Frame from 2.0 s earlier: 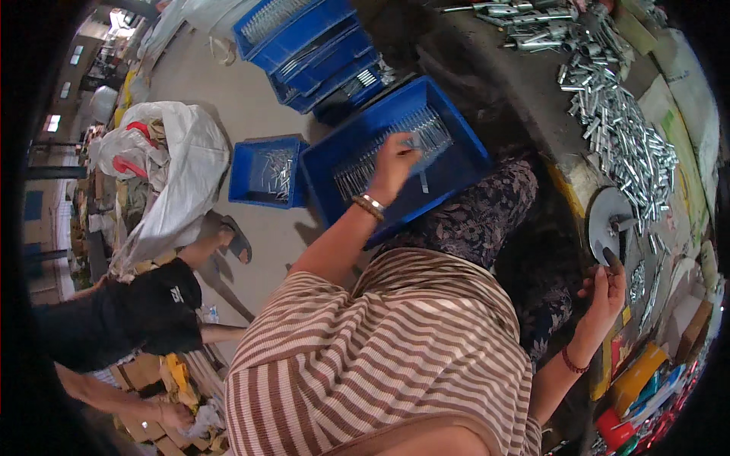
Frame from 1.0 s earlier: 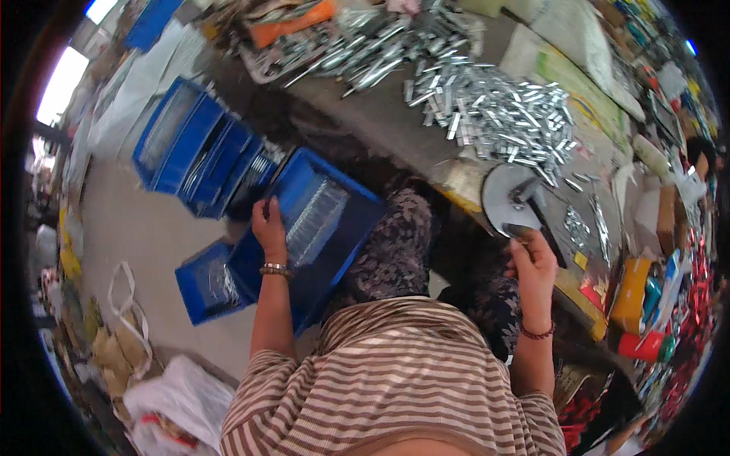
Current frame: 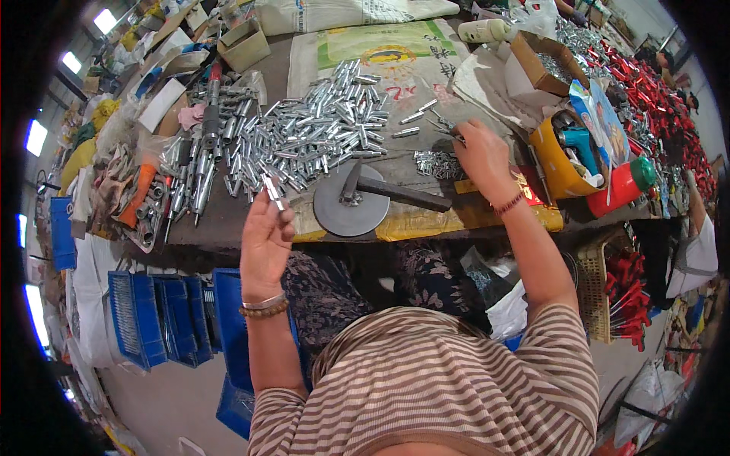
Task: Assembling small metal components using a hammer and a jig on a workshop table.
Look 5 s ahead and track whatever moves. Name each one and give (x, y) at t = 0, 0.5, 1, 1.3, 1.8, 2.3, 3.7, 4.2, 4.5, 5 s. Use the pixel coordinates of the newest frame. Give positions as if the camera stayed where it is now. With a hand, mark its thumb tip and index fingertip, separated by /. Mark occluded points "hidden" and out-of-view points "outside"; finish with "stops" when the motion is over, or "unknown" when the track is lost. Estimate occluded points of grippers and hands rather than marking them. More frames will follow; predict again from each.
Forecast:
silver cylindrical socket: (273, 190) (333, 219) (337, 223) (337, 219) (341, 219) stops
thin metal rod: (447, 128) (428, 149) (365, 219) (364, 214) (365, 215) (367, 216) (375, 213) (374, 213) (373, 213) (362, 216)
tiny metal pin: hidden hidden hidden hidden hidden hidden (430, 164) (419, 160) (377, 189) (351, 217)
left hand: (273, 203)/(275, 185) (343, 222)/(339, 215) stops
right hand: (457, 143)/(458, 136) (421, 167)/(424, 152) (388, 220)/(386, 215) (388, 218)/(386, 214) (383, 213)/(383, 207) (383, 212)/(381, 208) (415, 167)/(421, 158) (422, 164)/(426, 158) (385, 193)/(387, 185) (361, 216)/(360, 207)

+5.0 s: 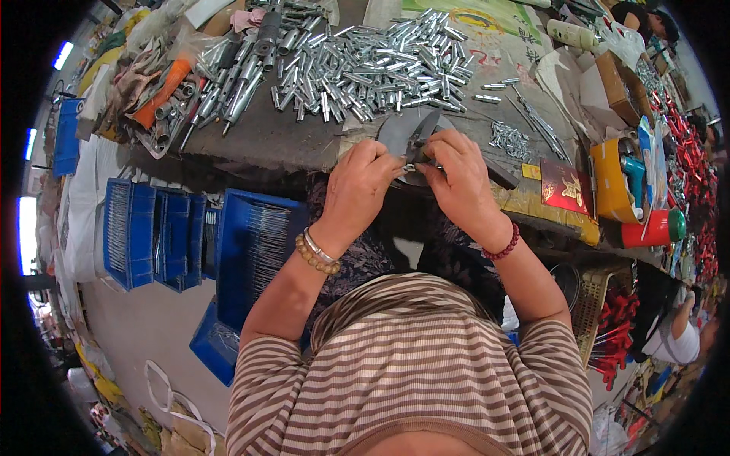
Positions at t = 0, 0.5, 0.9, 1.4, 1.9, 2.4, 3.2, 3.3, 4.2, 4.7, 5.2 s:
silver cylindrical socket: (405, 168) (401, 167) (397, 165) (405, 166) (401, 164) (400, 164) (405, 167) (407, 169) (262, 288) hidden hidden
thin metal rod: (427, 168) (416, 167) (425, 168) (436, 169) (431, 166) (424, 165) (421, 199) (419, 202) (275, 290) hidden hidden
dark-handled hammer: (454, 144) (454, 144) (454, 144) (457, 144) (452, 175) (447, 167) (462, 141) stops
left hand: (396, 172)/(398, 163) (392, 171)/(392, 164) (385, 169)/(389, 163) (392, 171)/(398, 159) (390, 172)/(393, 162) (391, 173)/(394, 163) (393, 178)/(388, 153) (394, 180)/(386, 154) (263, 285)/(252, 286) (257, 281)/(250, 282) (286, 157)/(274, 148)
right hand: (425, 168)/(429, 157) (424, 169)/(421, 160) (425, 170)/(418, 163) (471, 157)/(469, 140) (469, 195)/(460, 180) (461, 193)/(454, 177) (431, 224)/(435, 208) (424, 228)/(427, 211) (421, 224)/(413, 203) (418, 226)/(410, 208) (405, 240)/(396, 222)

